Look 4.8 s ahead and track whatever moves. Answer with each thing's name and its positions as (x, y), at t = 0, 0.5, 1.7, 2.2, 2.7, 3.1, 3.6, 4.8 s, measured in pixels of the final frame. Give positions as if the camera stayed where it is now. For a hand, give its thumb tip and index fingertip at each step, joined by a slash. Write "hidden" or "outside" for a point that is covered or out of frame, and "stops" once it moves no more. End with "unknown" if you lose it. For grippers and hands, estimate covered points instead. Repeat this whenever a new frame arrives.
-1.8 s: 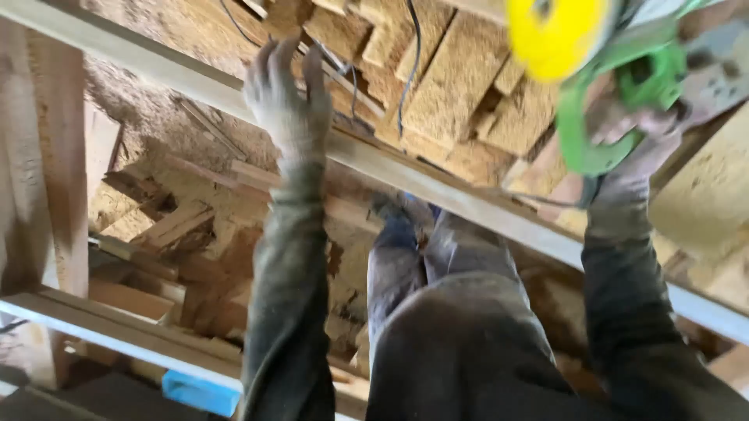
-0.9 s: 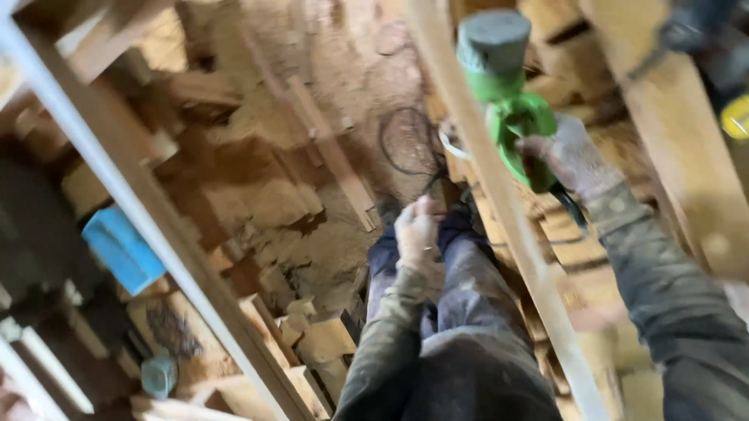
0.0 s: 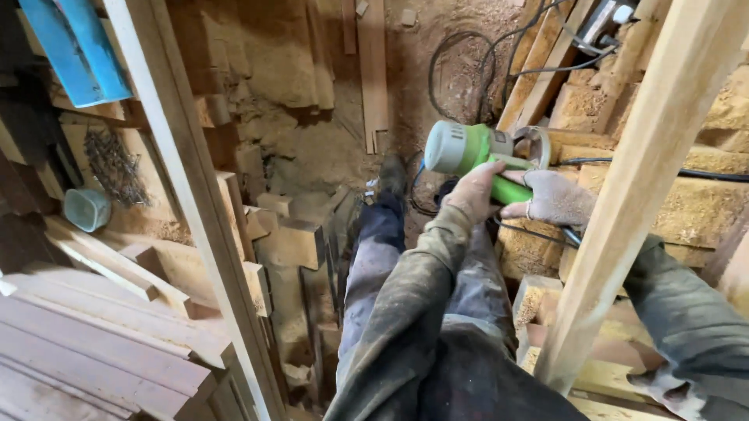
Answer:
green and grey electric wood router: (482, 152) (439, 199) (292, 384) (262, 411) outside (291, 415) (271, 393) (238, 375)
left hand: (513, 172)/(491, 163) (451, 235)/(448, 214) (322, 345)/(318, 327) outside (285, 368)/(297, 353) (247, 376)/(264, 379) (216, 352)/(238, 347) outside
right hand: (499, 210)/(499, 175) (643, 234)/(636, 220) outside/(312, 388) outside/(280, 417) outside outside outside/(301, 420) (286, 399)/(273, 387)

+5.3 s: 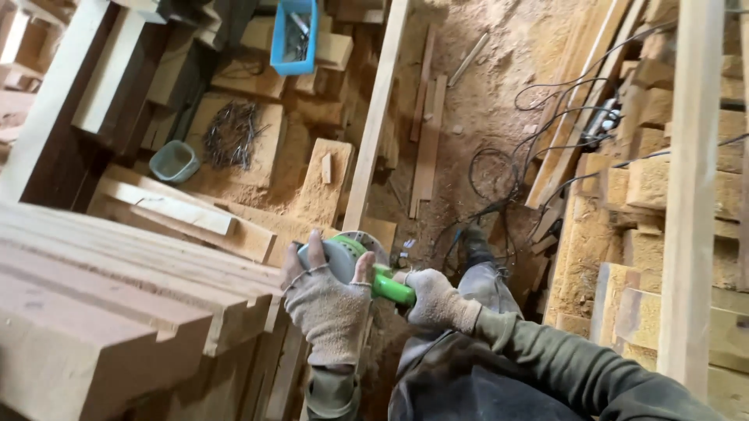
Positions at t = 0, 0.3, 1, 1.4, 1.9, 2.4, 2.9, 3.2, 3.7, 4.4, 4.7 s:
green and grey electric wood router: (351, 262) (346, 257) (352, 247) (352, 235) (351, 213) (357, 192) (359, 171) (363, 160) (363, 140) (370, 106) (372, 93)
left hand: (370, 257)/(312, 232) (364, 253)/(317, 226) (364, 241)/(323, 217) (366, 228)/(326, 202) (372, 205)/(334, 182) (375, 183)/(337, 159) (379, 165)/(341, 137) (381, 154)/(343, 127) (385, 130)/(346, 101) (388, 94)/(345, 68) (389, 76)/(351, 65)
right hand: (399, 308)/(383, 283) (402, 303)/(389, 290) (401, 292)/(390, 272) (400, 282)/(393, 261) (406, 264)/(399, 245) (408, 244)/(399, 227) (407, 225)/(401, 211) (408, 218)/(403, 198) (411, 196)/(405, 182) (412, 165)/(408, 149) (414, 149)/(409, 135)

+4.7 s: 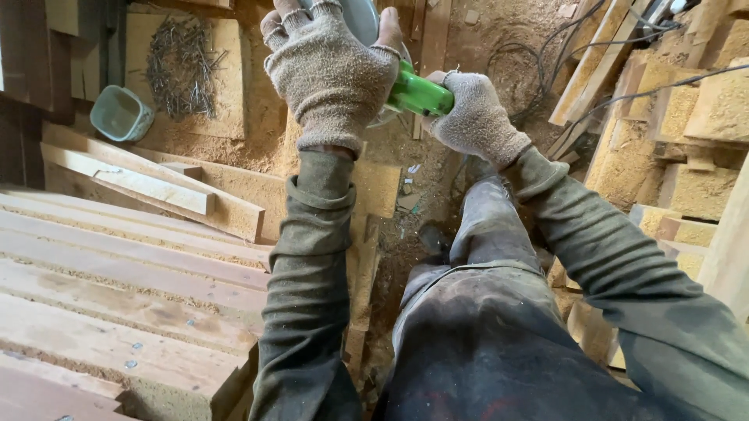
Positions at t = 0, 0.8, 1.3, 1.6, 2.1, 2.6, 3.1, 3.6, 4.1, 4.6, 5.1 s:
green and grey electric wood router: (363, 40) outside outside outside (352, 64) (355, 34) outside outside outside outside outside
left hand: (388, 17)/outside outside outside outside outside/(302, 36) outside/(302, 5) outside outside outside outside outside
right hand: (427, 114)/(420, 93) (440, 46)/(432, 21) (447, 12)/outside (451, 21)/outside (432, 105)/(418, 76) (444, 72)/(426, 29) (458, 23)/outside (458, 6)/outside outside outside outside

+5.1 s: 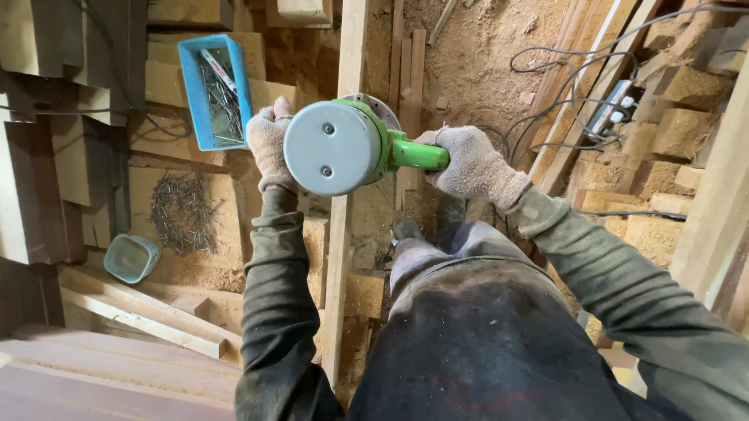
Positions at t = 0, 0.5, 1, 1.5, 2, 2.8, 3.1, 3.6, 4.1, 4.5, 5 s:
green and grey electric wood router: (344, 144) (344, 122) (346, 99) (347, 76) (351, 49) outside outside outside outside outside outside
left hand: (281, 101)/(294, 118) (282, 80)/(288, 111) (280, 55)/(287, 87) (283, 31)/(292, 48) (286, 2)/(296, 27) outside outside outside outside outside outside
right hand: (420, 182)/(418, 151) (438, 151)/(414, 127) (443, 128)/(418, 105) (427, 110)/(425, 82) (432, 86)/(430, 53) (442, 33)/(441, 3) (439, 5)/outside outside outside outside outside

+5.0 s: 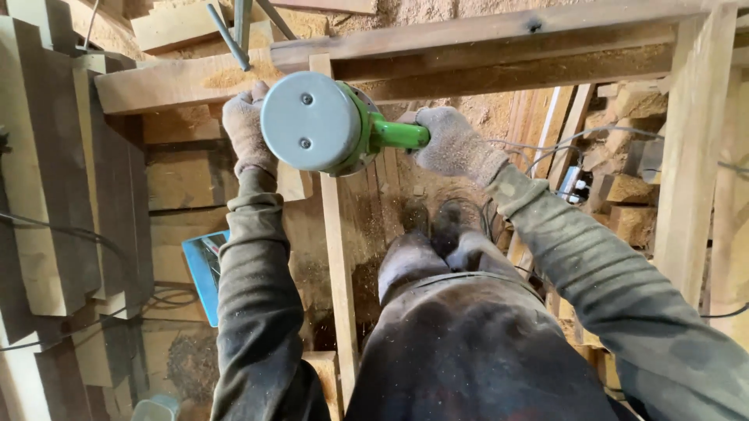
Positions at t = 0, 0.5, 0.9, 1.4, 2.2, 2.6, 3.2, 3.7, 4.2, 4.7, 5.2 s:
green and grey electric wood router: (323, 124) (336, 214) (340, 213) (332, 130) (327, 94) (327, 75) (318, 54) (316, 54) (324, 60) (350, 53) (380, 50)
left hand: (256, 81)/(267, 105) (269, 172)/(284, 200) (274, 176)/(292, 202) (259, 96)/(276, 118) (256, 53)/(274, 79) (258, 30)/(273, 54) (254, 2)/(267, 29) outside/(272, 13) outside/(277, 21) outside/(303, 12) outside/(330, 8)
right hand: (415, 150)/(399, 130) (420, 223)/(401, 207) (424, 224)/(397, 201) (419, 144)/(403, 117) (415, 114)/(401, 89) (410, 101)/(399, 71) (405, 92)/(391, 57) (399, 104)/(389, 65) (405, 112)/(401, 74) (423, 109)/(423, 74) (445, 105)/(444, 69)

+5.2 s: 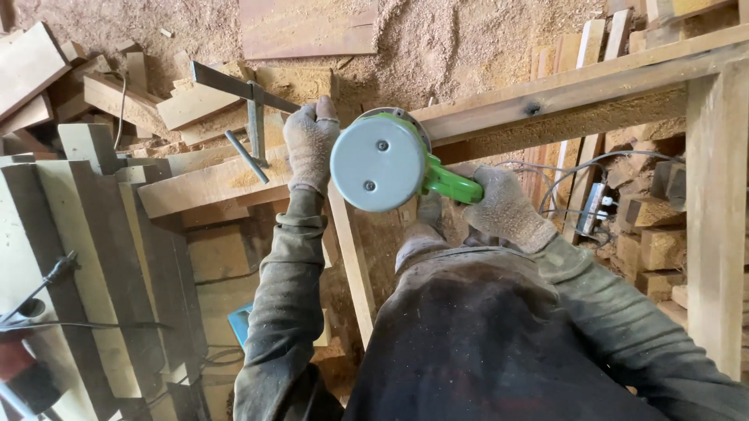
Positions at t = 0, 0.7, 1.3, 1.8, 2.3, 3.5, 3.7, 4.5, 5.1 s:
green and grey electric wood router: (384, 159) (418, 154) (446, 150) (470, 146) (497, 139) (543, 127) (555, 124) (580, 118) (605, 113)
left hand: (325, 100)/(334, 123) (361, 87)/(363, 117) (394, 76)/(393, 109) (424, 66)/(416, 95) (456, 55)/(445, 87) (513, 36)/(494, 67) (524, 32)/(502, 68) (554, 24)/(529, 59) (585, 16)/(555, 49)
right hand: (451, 204)/(445, 170) (484, 204)/(481, 169) (503, 201)/(506, 170) (522, 199)/(530, 167) (546, 197)/(550, 168) (585, 192)/(594, 168) (592, 190)/(599, 167) (610, 188)/(616, 168) (630, 187)/(639, 164)

